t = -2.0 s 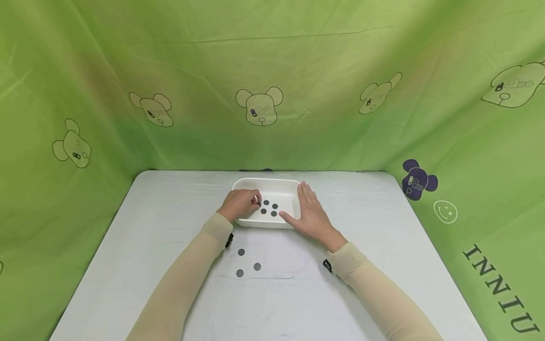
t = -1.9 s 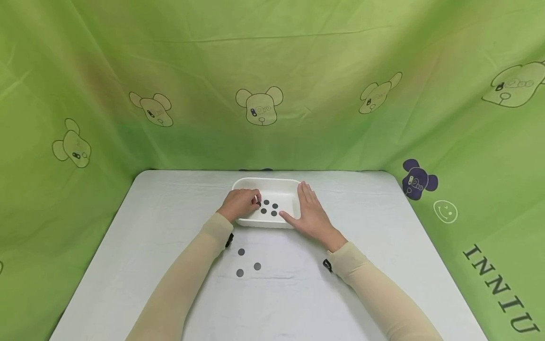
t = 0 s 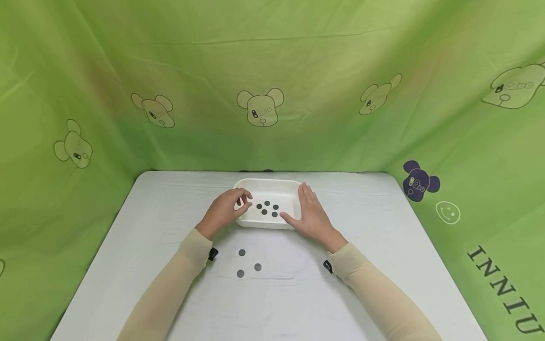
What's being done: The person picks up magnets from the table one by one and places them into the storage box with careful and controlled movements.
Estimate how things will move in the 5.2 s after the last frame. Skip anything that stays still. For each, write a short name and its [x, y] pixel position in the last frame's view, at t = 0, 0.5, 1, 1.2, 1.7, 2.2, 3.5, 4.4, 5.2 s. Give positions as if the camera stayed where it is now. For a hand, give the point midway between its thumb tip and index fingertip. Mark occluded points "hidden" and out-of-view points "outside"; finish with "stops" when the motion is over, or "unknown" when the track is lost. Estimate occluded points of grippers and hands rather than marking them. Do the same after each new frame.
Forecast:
dark round magnet: [242, 253] [242, 253] [242, 253] [242, 253] [242, 253] [242, 253] [242, 252] [244, 254] [250, 242]
left hand: [265, 202] [259, 215] [257, 229] [257, 235] [257, 243] [258, 251] [256, 253] [257, 254] [263, 244]

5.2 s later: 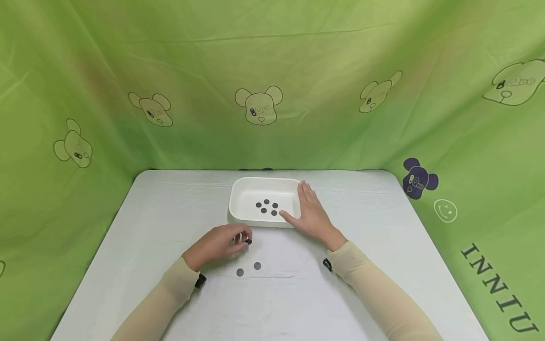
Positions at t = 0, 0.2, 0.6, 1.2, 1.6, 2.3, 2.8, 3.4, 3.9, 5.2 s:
dark round magnet: [249, 242] [250, 236] [253, 225] [259, 212] [261, 209] [264, 209] [265, 210] [267, 213] stops
left hand: [262, 243] [264, 238] [267, 225] [273, 213] [275, 209] [278, 210] [280, 212] [282, 214] stops

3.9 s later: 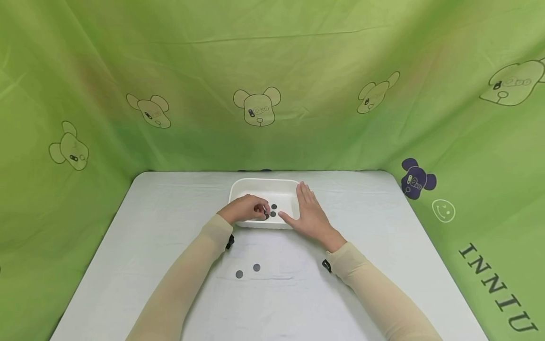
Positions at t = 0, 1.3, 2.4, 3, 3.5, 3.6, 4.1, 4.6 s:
left hand: [281, 217] [281, 217] [279, 210] [276, 221] [268, 231] [265, 233] [258, 248] [255, 261]

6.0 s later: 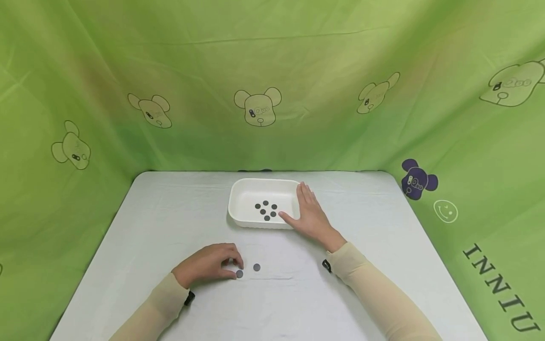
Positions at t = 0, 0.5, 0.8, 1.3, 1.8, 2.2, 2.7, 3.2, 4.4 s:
dark round magnet: [239, 274] [240, 273] [240, 274] [241, 275] [242, 276] [244, 274] [247, 248] [249, 229] [257, 208]
left hand: [253, 273] [253, 273] [252, 274] [252, 275] [254, 276] [256, 272] [260, 248] [262, 229] [270, 209]

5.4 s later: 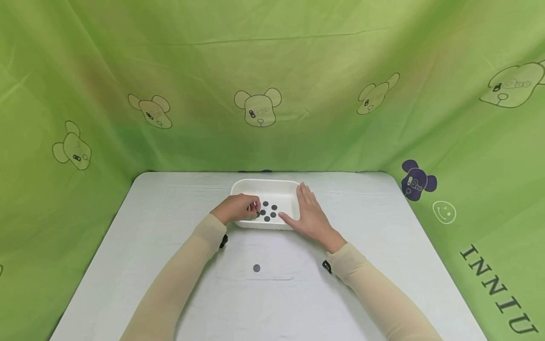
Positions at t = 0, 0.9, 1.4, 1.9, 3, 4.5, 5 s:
left hand: [270, 213] [270, 215] [270, 215] [272, 214] [272, 209] [271, 256] [274, 267]

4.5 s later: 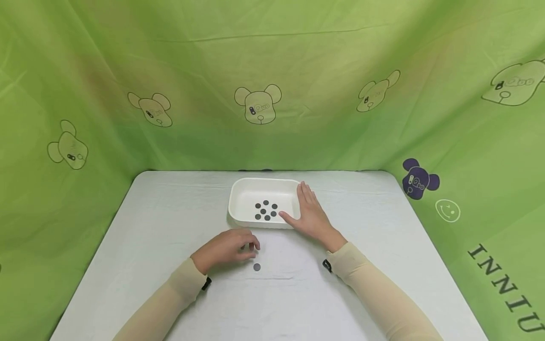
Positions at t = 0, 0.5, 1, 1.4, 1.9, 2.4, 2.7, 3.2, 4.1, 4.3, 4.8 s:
dark round magnet: [257, 266] [257, 266] [257, 266] [257, 267] [257, 266] [258, 267] [258, 269] [258, 270] [259, 256] [259, 251] [257, 239]
left hand: [269, 253] [272, 263] [271, 265] [270, 267] [270, 268] [270, 268] [271, 268] [272, 270] [272, 257] [271, 252] [270, 240]

